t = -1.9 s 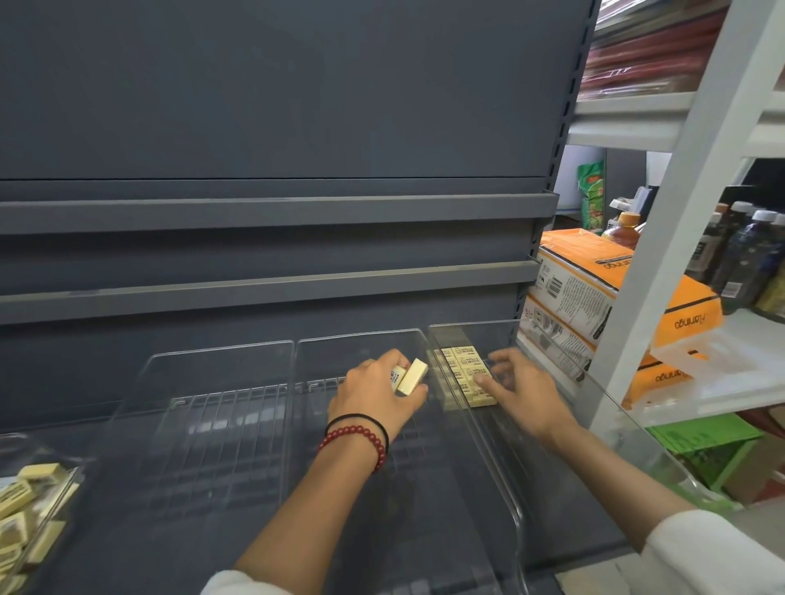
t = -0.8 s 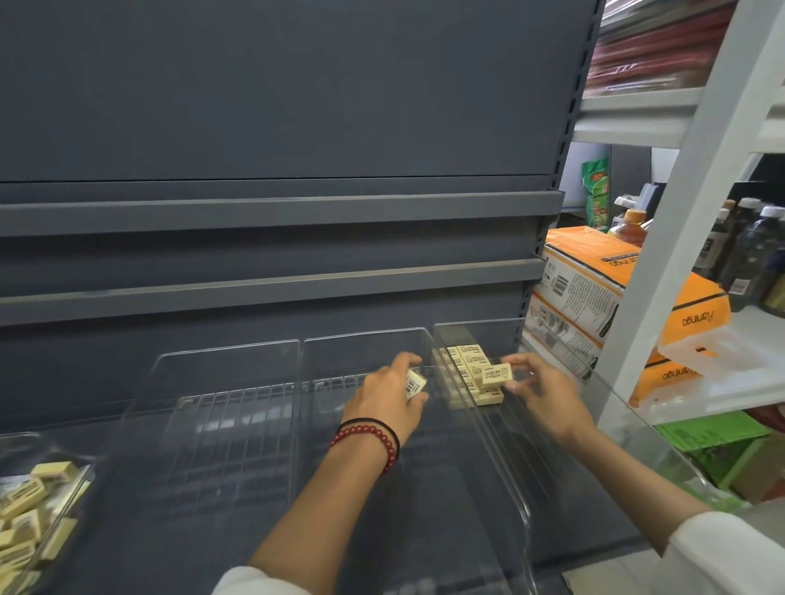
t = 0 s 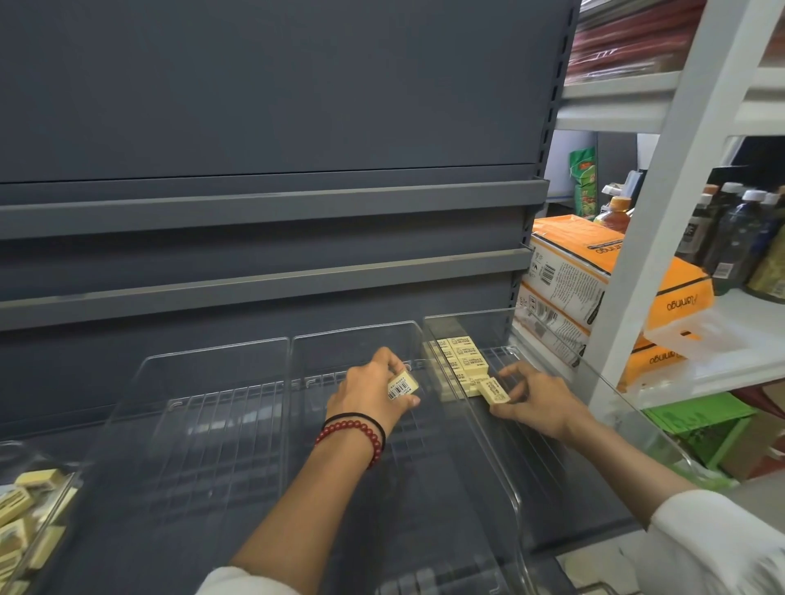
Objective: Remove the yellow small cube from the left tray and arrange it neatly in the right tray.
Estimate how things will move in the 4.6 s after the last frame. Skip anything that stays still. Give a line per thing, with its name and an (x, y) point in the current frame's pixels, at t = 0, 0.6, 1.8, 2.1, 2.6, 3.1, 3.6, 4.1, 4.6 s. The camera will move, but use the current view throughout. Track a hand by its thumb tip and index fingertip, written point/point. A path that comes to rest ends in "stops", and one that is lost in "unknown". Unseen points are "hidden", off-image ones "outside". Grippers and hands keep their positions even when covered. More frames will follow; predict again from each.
small yellow cube: (493, 391) (499, 390) (480, 382) (480, 382) (480, 382) (480, 382) hidden hidden hidden
small yellow cube: (402, 386) (402, 387) (414, 365) (416, 357) (473, 356) (479, 408) (473, 404) stops
small yellow cube: hidden hidden hidden hidden (398, 426) (406, 433) (407, 414) (420, 374) (466, 362)
left hand: (419, 393)/(402, 369) (419, 394)/(402, 371) (411, 374)/(405, 352) (412, 368)/(409, 347) (401, 423)/(416, 420) (411, 459)/(414, 425) (418, 428)/(423, 403) (425, 382)/(407, 362) (425, 375)/(418, 372)
right hand: (488, 406)/(497, 374) (495, 403)/(496, 383) (474, 356)/(486, 346) (432, 375)/(430, 341) (475, 374)/(478, 353) (479, 419)/(481, 400) (468, 403)/(468, 391) (435, 379)/(434, 353) (467, 371)/(464, 346)

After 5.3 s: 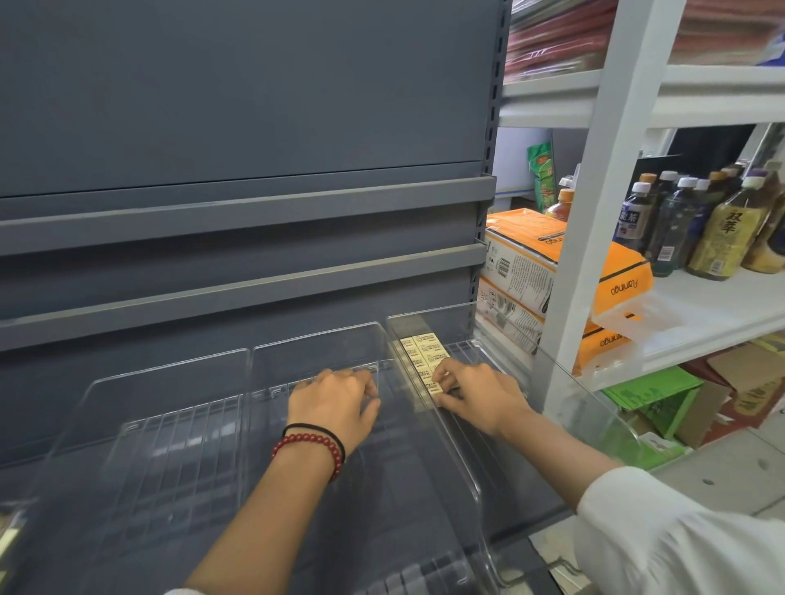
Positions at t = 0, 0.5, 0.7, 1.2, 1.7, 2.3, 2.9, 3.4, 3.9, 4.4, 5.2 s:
left hand: (378, 389)/(375, 387) (344, 384)/(343, 384) (292, 390)/(292, 387) outside outside outside outside outside outside outside outside
right hand: (434, 392)/(434, 379) (380, 353)/(381, 354) (303, 387)/(304, 384) outside/(5, 445) outside outside outside outside outside outside outside

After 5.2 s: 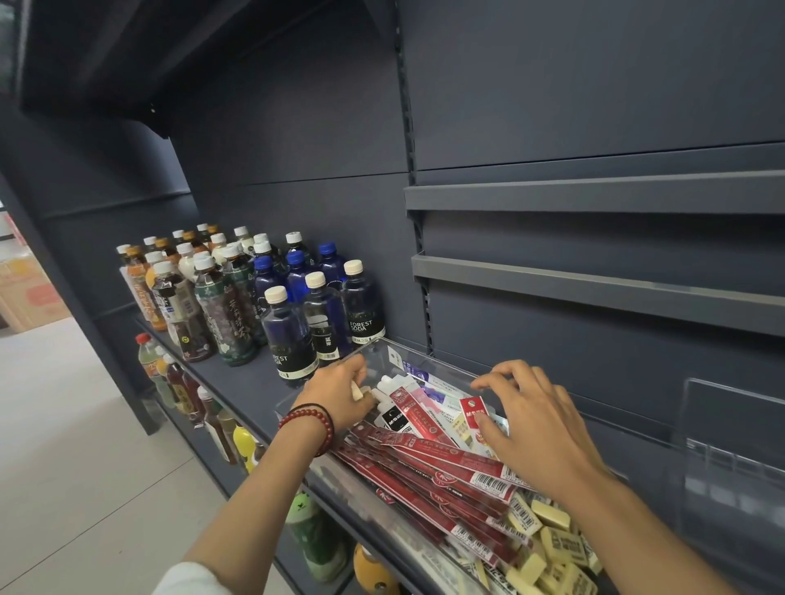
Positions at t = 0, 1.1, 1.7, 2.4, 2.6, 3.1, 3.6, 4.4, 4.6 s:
handful of yellow cubes: (358, 391) outside hidden hidden hidden hidden hidden hidden hidden
left hand: (371, 389)/(360, 381) outside unknown
right hand: (465, 405)/(465, 367) outside unknown

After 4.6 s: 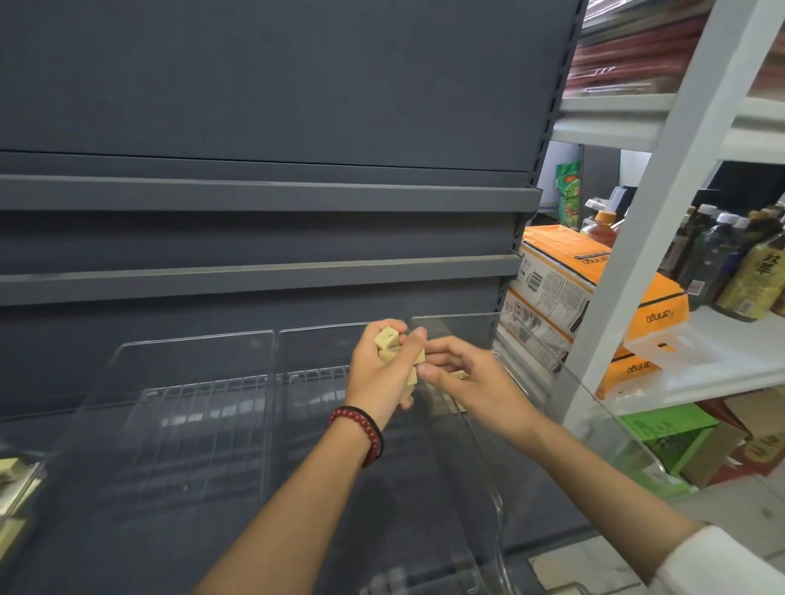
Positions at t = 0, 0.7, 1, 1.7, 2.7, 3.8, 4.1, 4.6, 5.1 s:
handful of yellow cubes: (389, 345) (412, 384) (409, 385) (406, 371) (412, 396) (404, 408) (403, 404) (405, 397) (412, 409)
small yellow cube: (418, 357) (481, 416) (558, 454) (497, 436) (493, 430) (473, 395) (468, 392) hidden hidden
small yellow cube: hidden hidden hidden (406, 360) (420, 359) (417, 365) (418, 364) (428, 355) (480, 379)
left hand: (423, 329)/(411, 330) (422, 356)/(425, 345) (414, 358)/(416, 352) (415, 355)/(412, 351) (432, 350)/(422, 349) (414, 354)/(412, 363) (410, 350)/(404, 357) (424, 346)/(419, 348) (418, 349)/(433, 391)
right hand: (418, 370)/(414, 352) (466, 378)/(464, 372) (502, 407)/(489, 384) (495, 437)/(481, 415) (483, 444)/(486, 410) (476, 398)/(480, 381) (468, 385)/(476, 370) (422, 376)/(431, 348) (482, 396)/(474, 370)

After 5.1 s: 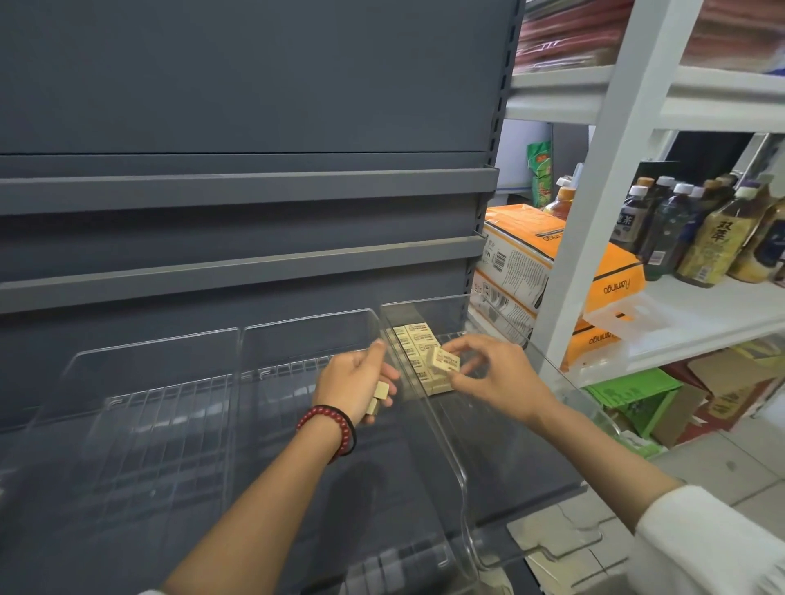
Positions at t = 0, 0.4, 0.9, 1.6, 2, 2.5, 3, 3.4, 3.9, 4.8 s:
small yellow cube: (445, 361) (439, 408) (433, 401) (432, 401) (432, 401) (432, 401) hidden hidden hidden hidden
small yellow cube: hidden hidden (368, 374) (388, 353) (394, 361) (445, 365) (432, 392) stops
small yellow cube: hidden hidden hidden hidden hidden (366, 389) (358, 368) (371, 362) (405, 363) (449, 399)
left hand: (380, 336)/(398, 376) (380, 359)/(382, 374) (395, 388)/(376, 358) (379, 337)/(395, 352) (385, 334)/(396, 371) (383, 399)/(393, 363) (374, 365)/(365, 353) (379, 354)/(372, 341) (390, 352)/(397, 348) (363, 367)/(367, 370)
right hand: (448, 377)/(440, 352) (444, 419)/(433, 400) (431, 393)/(429, 386) (399, 369)/(394, 332) (402, 372)/(400, 344) (452, 372)/(449, 361) (431, 396)/(433, 384) (431, 379)/(433, 374) (407, 374)/(404, 347) (442, 404)/(452, 379)

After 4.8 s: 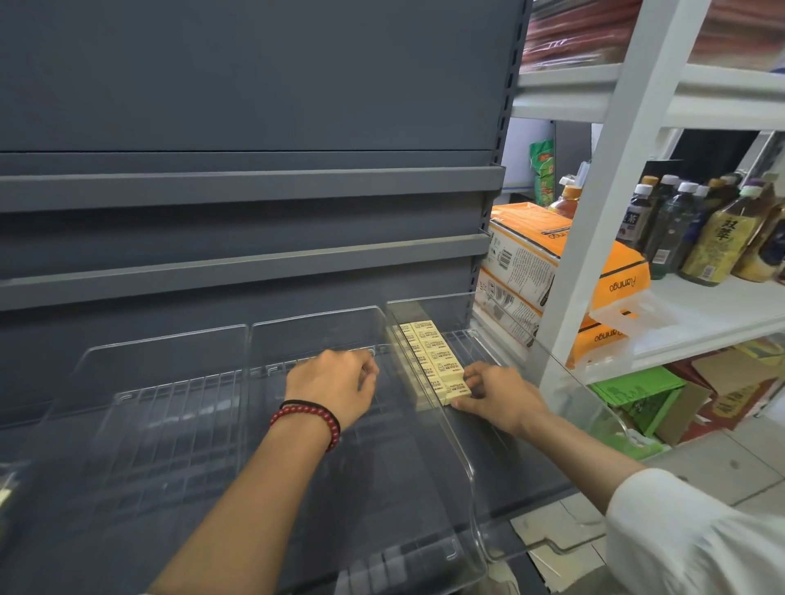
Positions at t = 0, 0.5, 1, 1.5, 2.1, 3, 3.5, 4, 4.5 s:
small yellow cube: (456, 395) (449, 400) (440, 406) hidden hidden hidden hidden hidden hidden
left hand: (372, 363)/(375, 366) (334, 364)/(338, 364) (96, 399)/(108, 396) outside outside outside outside outside outside
right hand: (449, 401)/(459, 376) (387, 352)/(392, 339) (132, 404)/(142, 382) outside outside outside outside outside outside

